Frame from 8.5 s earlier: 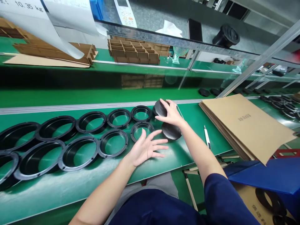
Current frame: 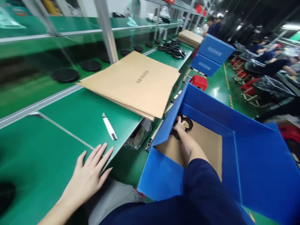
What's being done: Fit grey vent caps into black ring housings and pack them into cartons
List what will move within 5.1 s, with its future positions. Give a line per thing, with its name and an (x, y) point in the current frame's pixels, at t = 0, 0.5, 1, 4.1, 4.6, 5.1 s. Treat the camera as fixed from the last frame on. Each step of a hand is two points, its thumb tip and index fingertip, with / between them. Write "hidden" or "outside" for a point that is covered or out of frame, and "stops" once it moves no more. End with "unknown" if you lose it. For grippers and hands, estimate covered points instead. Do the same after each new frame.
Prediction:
bunch of black ring housings: (182, 126) hidden hidden (49, 133) stops
printed cardboard sheet: (202, 147) (202, 147) (202, 147) (188, 142) (193, 146) (194, 147)
left hand: (110, 166)/(114, 148) (116, 171)/(120, 150) (114, 172)/(116, 155) (95, 186)/(101, 171) stops

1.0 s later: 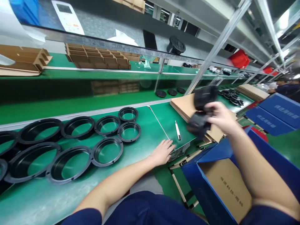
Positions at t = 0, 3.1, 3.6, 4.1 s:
printed cardboard sheet: (228, 189) (230, 185) (239, 192) (241, 192)
left hand: (170, 157)/(175, 147) (163, 155)/(174, 147) stops

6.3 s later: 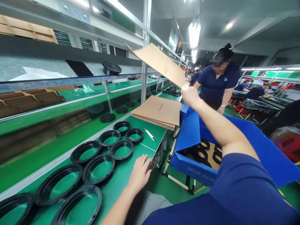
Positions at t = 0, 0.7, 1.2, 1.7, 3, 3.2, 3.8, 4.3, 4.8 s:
printed cardboard sheet: (158, 63) (159, 109) (161, 111) stops
grey round vent cap: (108, 117) (108, 117) (106, 123) (90, 123) (69, 184) (76, 185) (84, 182) (88, 181) (99, 203)
black ring housing: (77, 209) (77, 209) (77, 209) (77, 209) (77, 209) (77, 209) (77, 209) (77, 209) outside
right hand: (184, 95)/(181, 95) (165, 122)/(166, 124) (102, 126)/(107, 115) (82, 132)/(91, 115) (76, 190)/(68, 173) (78, 182)/(67, 178) (92, 164)/(76, 172) outside/(57, 188) outside/(65, 210)

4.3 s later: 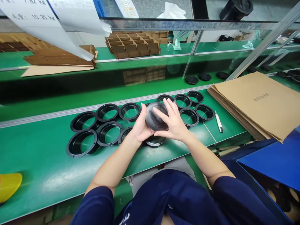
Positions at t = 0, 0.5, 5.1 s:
grey round vent cap: (157, 117) (147, 134) hidden
grey round vent cap: (191, 80) (191, 80) (159, 83)
left hand: (144, 104)/(163, 107) (133, 100)/(133, 99) unknown
right hand: (152, 135)/(153, 111) (149, 149)/(149, 124) (167, 80)/(174, 85)

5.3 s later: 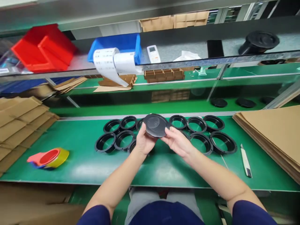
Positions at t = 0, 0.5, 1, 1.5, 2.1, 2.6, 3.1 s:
grey round vent cap: (156, 125) (153, 162) (153, 165) (153, 164) (152, 161) (146, 162) (141, 157)
left hand: (145, 124)/(150, 116) (145, 147)/(157, 144) (144, 148)/(159, 147) (146, 147)/(158, 148) (143, 145)/(154, 150) (135, 151)/(147, 155) (129, 165)/(135, 163)
right hand: (166, 129)/(169, 132) (151, 159)/(151, 138) (164, 166)/(157, 158) (161, 160)/(154, 156) (166, 159)/(157, 150) (140, 182)/(143, 147) (136, 176)/(140, 146)

